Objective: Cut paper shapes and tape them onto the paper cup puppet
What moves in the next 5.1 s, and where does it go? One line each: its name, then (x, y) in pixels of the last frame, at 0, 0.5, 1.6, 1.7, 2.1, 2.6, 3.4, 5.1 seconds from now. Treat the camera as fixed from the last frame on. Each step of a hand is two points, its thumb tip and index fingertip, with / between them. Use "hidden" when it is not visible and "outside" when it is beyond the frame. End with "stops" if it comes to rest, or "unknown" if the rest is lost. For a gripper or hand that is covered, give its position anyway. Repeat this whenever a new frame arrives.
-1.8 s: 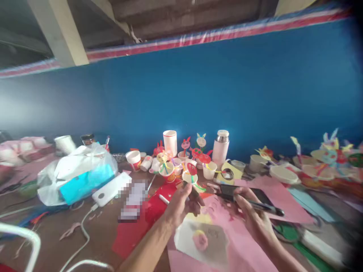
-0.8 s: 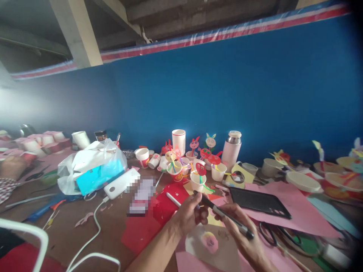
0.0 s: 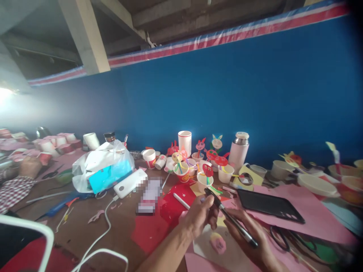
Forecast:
black and silver marker: (233, 219) (242, 208) (232, 209) stops
white paper card with handwriting: (218, 246) (218, 247) (213, 238) (213, 239) (218, 241) (221, 246) (221, 240) (223, 249)
left hand: (213, 195)/(217, 203) (197, 214)/(193, 217) (183, 207)/(179, 214) (184, 208)/(179, 215) (191, 207)/(188, 216) (217, 216)/(218, 221) (217, 213)/(216, 217) (212, 223)/(212, 223)
right hand: (229, 224)/(226, 214) (238, 216)/(234, 204) (244, 224)/(228, 216) (245, 223)/(225, 212) (220, 220)/(227, 235) (223, 221)/(233, 243) (220, 215)/(229, 231) (216, 241)/(225, 247)

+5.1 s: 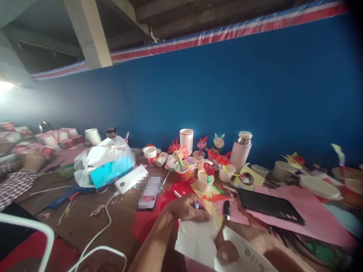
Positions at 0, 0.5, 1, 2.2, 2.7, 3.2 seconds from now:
white paper card with handwriting: (222, 246) (237, 229) (228, 226) (236, 231) (233, 241) (230, 242)
left hand: (211, 221)/(212, 221) (201, 187)/(201, 198) (209, 197)/(206, 205) (188, 179)/(186, 178) (236, 233)/(232, 218) unknown
right hand: (215, 238)/(225, 245) (223, 229)/(237, 240) (218, 224)/(233, 244) (230, 208)/(230, 220) (228, 217)/(223, 211) (224, 218)/(217, 209)

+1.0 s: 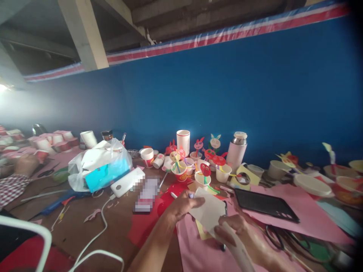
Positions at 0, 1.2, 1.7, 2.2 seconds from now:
white paper card with handwriting: (225, 227) (233, 232) (229, 241) (226, 243)
left hand: (206, 198)/(203, 206) (184, 180)/(182, 180) (232, 234)/(228, 219) unknown
right hand: (214, 225)/(229, 245) (227, 208)/(227, 220) (224, 217)/(219, 211) (220, 219)/(213, 210)

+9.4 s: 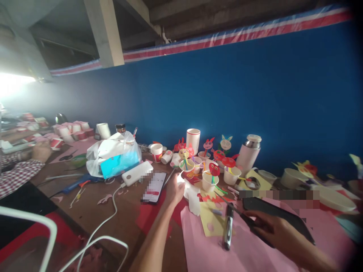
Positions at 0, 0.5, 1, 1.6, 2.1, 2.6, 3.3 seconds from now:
white paper card with handwriting: (193, 199) (190, 191) (195, 186) (203, 190) (209, 200) (210, 202) (196, 182)
black-handled scissors: (232, 217) (240, 219) (242, 219) (240, 217) (237, 219) (237, 221) (253, 221)
left hand: (183, 185)/(182, 175) (197, 200)/(192, 191) (191, 187)/(193, 191) (202, 188)/(205, 189) (213, 199)/(215, 204) (211, 200)/(215, 203) (197, 184)/(194, 181)

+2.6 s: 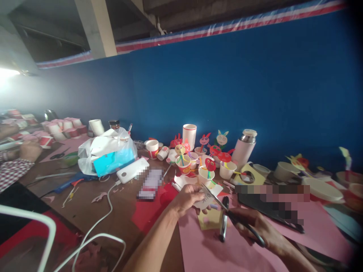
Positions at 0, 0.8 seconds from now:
white paper card with handwriting: (205, 196) (192, 177)
black-handled scissors: (231, 215) (246, 213)
left hand: (206, 195)/(210, 198) (192, 180)/(190, 177)
right hand: (236, 225)/(221, 215) (250, 215)/(242, 209)

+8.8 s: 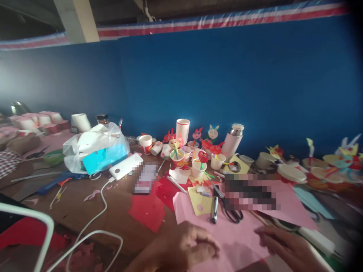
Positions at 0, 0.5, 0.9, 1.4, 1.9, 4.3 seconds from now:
black and silver marker: (215, 206) (216, 195) (215, 195) (208, 191) (213, 185) (233, 204)
black-handled scissors: (228, 205) (226, 199) (231, 196) (238, 196) (228, 206) (221, 200)
left hand: (215, 259)/(222, 256) (217, 205)/(214, 205) (211, 203)/(209, 205) (211, 207)/(209, 205) (219, 193)/(213, 197) (225, 206)/(224, 202)
right hand: (263, 238)/(256, 236) (225, 197)/(226, 195) (230, 197)/(233, 199) (237, 197)/(242, 205) (233, 208)/(235, 213) (230, 205)/(226, 203)

